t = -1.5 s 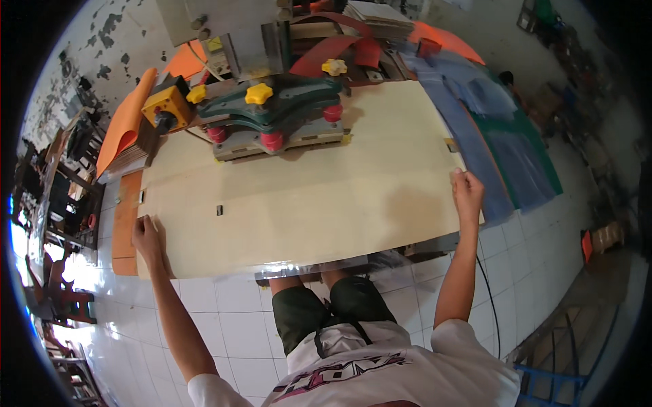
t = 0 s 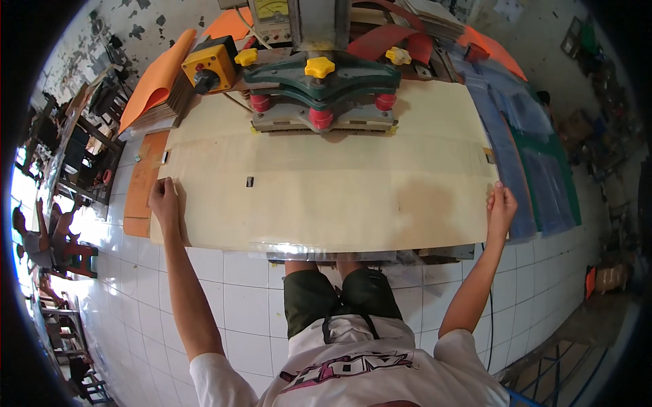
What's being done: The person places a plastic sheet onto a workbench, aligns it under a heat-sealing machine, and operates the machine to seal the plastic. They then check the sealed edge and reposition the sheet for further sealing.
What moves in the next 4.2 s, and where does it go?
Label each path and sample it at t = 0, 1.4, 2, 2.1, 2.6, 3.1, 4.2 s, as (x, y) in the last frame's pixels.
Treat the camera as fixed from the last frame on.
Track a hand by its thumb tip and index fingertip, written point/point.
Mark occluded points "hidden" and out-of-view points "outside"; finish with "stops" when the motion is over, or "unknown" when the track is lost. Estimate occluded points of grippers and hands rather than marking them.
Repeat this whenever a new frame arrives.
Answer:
clear plastic sheet: (328, 193) (326, 194) (322, 193) (322, 194) (297, 211) (326, 192) (311, 202)
left hand: (167, 179)/(169, 183) (166, 178)/(169, 183) (171, 179)/(172, 181) (170, 179)/(171, 182) (173, 179)/(173, 181) (174, 178)/(174, 180) (214, 178)/(209, 166)
right hand: (499, 182)/(494, 197) (493, 179)/(492, 174) (476, 171)/(483, 166) (475, 168)/(484, 164) (434, 265)/(428, 264) (485, 169)/(495, 158) (402, 169)/(405, 169)

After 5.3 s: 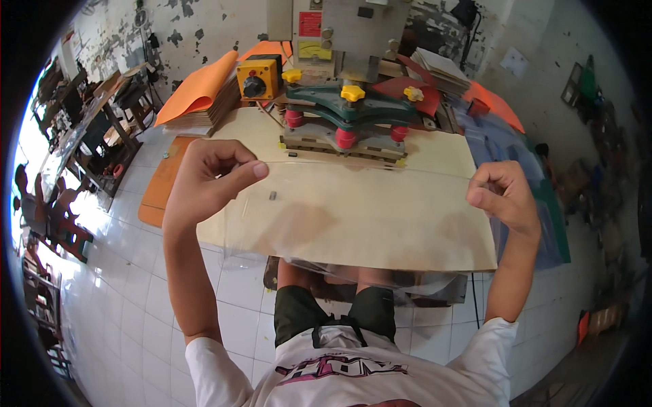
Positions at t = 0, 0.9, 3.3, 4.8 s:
clear plastic sheet: (357, 219) (361, 207) (362, 230) (366, 229)
left hand: (265, 166)/(252, 176) (261, 159)/(256, 149) (306, 197)/(304, 189) (307, 197)/(305, 190)
right hand: (471, 196)/(474, 199) (465, 174)/(466, 163) unknown

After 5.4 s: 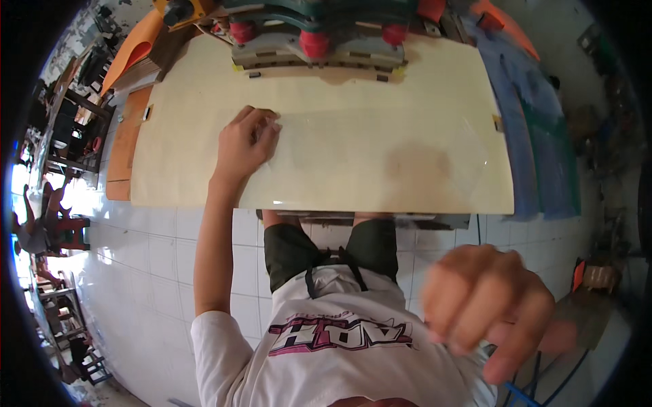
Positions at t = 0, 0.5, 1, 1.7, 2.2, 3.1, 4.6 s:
clear plastic sheet: (367, 161) (367, 161) (360, 160) (340, 161) (341, 205) (319, 147) (302, 152)
left hand: (275, 128)/(273, 118) (277, 126)/(276, 117) (277, 153)/(274, 125) (248, 135)/(238, 136) (156, 227)/(135, 217) (175, 113)/(184, 105) (192, 116)/(172, 111)
right hand: (558, 362)/(465, 393) (505, 394)/outside (450, 168)/(454, 140) (404, 144)/(406, 124) (552, 191)/(547, 189) (480, 121)/(475, 117) (457, 128)/(467, 110)

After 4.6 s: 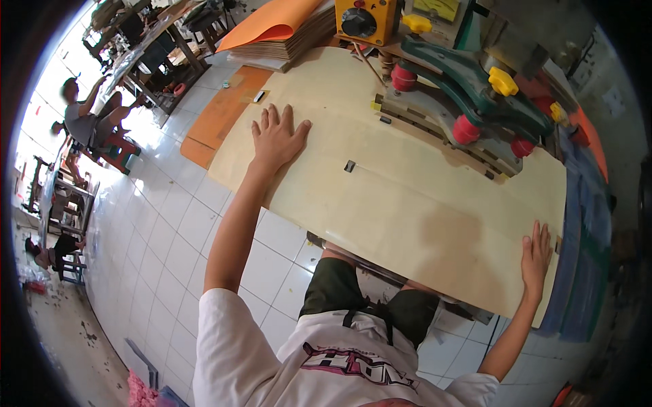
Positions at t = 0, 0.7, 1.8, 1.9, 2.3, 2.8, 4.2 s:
clear plastic sheet: (397, 209) (428, 223) (423, 210) (422, 210) (418, 209) (413, 205) (402, 203)

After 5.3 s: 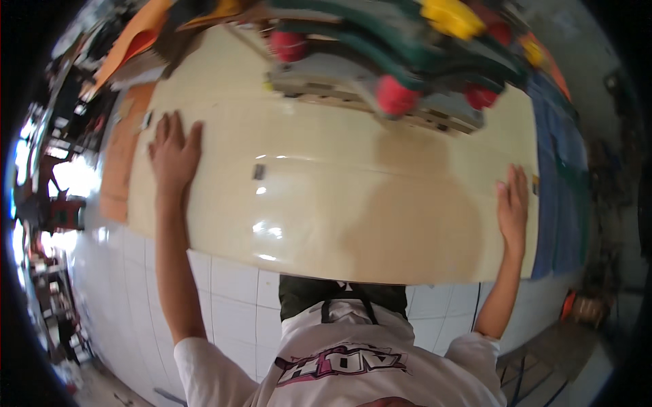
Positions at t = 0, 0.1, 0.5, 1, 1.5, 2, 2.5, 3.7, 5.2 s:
clear plastic sheet: (351, 193) (343, 193) (336, 190) (335, 189) (336, 189) (324, 193) (334, 190) (322, 194) (354, 191)
left hand: (196, 125)/(172, 112) (196, 125)/(170, 112) (200, 127)/(174, 115) (201, 125)/(174, 114) (202, 125)/(176, 114) (202, 125)/(175, 114) (204, 123)/(176, 111) (206, 123)/(177, 110) (269, 136)/(273, 118)
right hand: (500, 185)/(513, 166) (502, 184)/(514, 166) (504, 180)/(514, 163) (504, 181)/(515, 164) (347, 219)/(329, 177) (302, 217)/(281, 174) unknown

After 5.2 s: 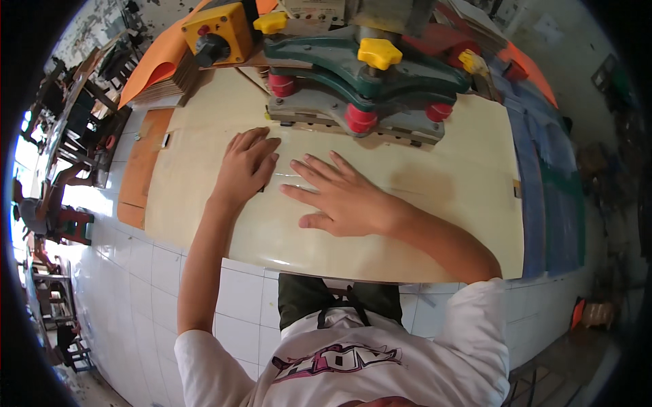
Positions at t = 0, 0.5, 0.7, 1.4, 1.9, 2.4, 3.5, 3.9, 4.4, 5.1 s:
clear plastic sheet: (341, 201) (347, 202) (345, 202) (344, 207) (347, 205) (345, 202) (326, 215) (323, 212) (327, 208) (350, 206)
left hand: (272, 156)/(275, 142) (272, 157)/(276, 142) (269, 158)/(274, 142) (268, 159)/(274, 141) (272, 157)/(275, 142) (273, 157)/(275, 141) outside outside (268, 215)/(271, 203) (225, 178)/(228, 174)
right hand: (304, 223)/(286, 185) (423, 180)/(436, 151) (420, 181)/(435, 151) unknown

